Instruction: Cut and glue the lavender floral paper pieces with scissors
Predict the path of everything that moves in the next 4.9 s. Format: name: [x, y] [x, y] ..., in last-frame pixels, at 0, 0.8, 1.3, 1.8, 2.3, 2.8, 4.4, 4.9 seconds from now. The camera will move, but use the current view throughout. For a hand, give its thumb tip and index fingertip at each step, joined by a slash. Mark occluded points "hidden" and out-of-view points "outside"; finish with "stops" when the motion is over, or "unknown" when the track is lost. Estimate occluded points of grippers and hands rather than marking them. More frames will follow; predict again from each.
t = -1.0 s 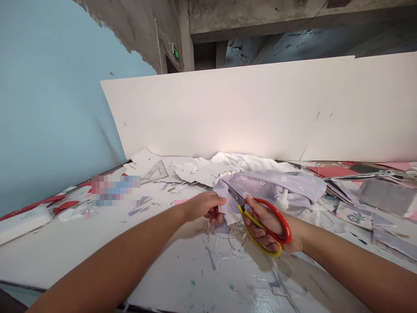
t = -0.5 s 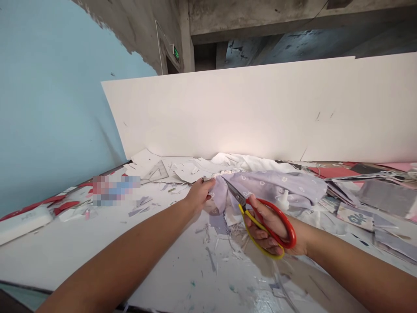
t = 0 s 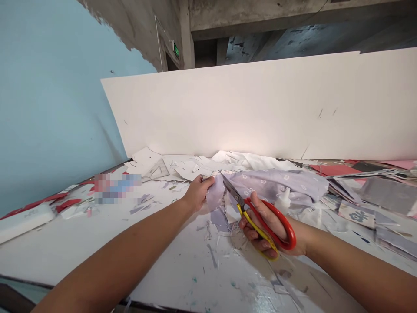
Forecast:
scissors with red and yellow handles: [255, 217] [252, 222] [249, 222] [248, 220] [245, 217] [243, 218] [275, 203] [280, 202]
left hand: [214, 177]/[210, 180] [211, 177]/[209, 179] [211, 177]/[210, 179] [210, 177]/[209, 180] [211, 178]/[209, 182] [212, 180]/[208, 185] [204, 165]/[202, 172] [198, 165]/[197, 168]
right hand: [252, 191]/[246, 226] [245, 198]/[241, 231] [239, 201]/[243, 229] [243, 196]/[238, 230] [239, 195]/[236, 226] [236, 199]/[239, 229] [272, 218]/[278, 216] unknown

